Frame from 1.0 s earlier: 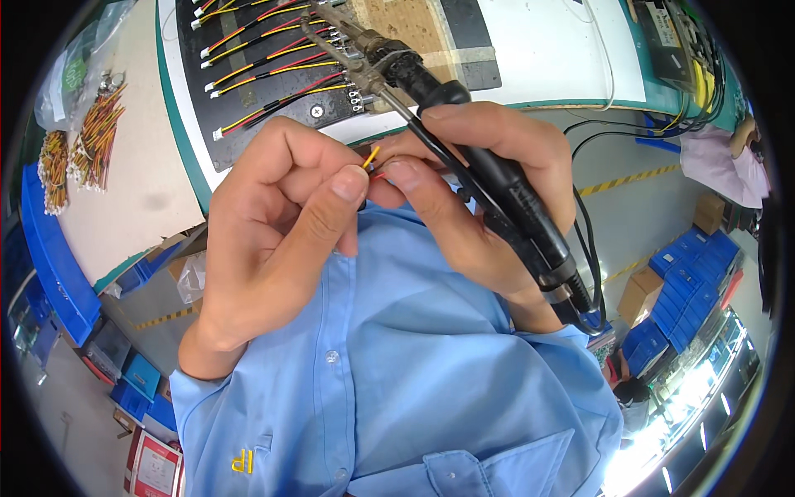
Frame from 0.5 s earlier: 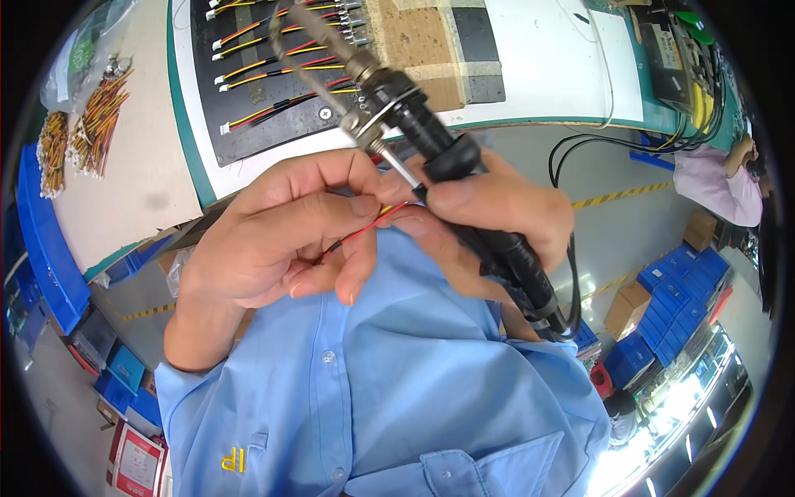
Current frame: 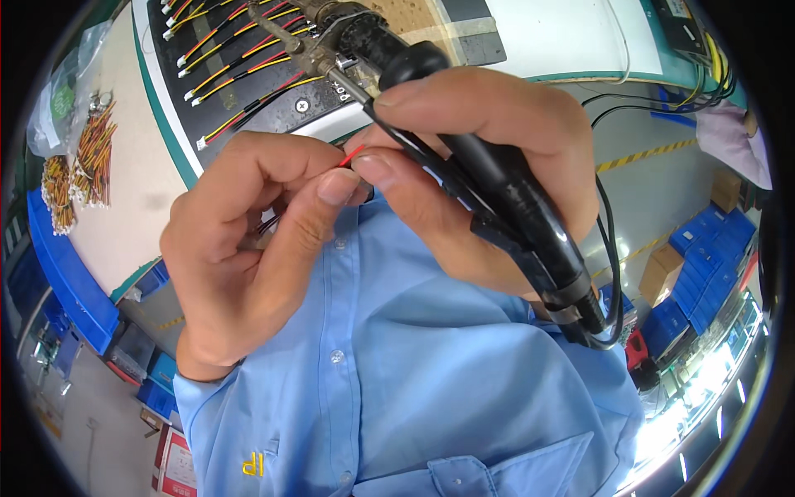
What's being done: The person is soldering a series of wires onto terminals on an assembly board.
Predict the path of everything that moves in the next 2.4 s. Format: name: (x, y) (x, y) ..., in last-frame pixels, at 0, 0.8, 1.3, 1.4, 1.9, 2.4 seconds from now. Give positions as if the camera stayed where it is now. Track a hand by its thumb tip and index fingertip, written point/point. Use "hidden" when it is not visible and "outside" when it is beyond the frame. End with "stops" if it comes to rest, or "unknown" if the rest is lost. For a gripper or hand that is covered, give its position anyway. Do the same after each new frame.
black soldering iron with solder feed tube: (466, 149) (530, 136) (464, 180) (458, 174) (448, 168) (464, 182)
red, yellow and black wire harness: (338, 168) (322, 99) stops
left hand: (331, 185)/(325, 171) (307, 102)/(293, 125) (308, 106)/(297, 123) (316, 98)/(304, 115) (317, 95)/(301, 114) (297, 106)/(282, 125)
right hand: (378, 168)/(413, 76) (553, 331)/(604, 193) (521, 353)/(537, 198) (522, 355)/(524, 190) (515, 359)/(501, 179) (520, 361)/(530, 207)

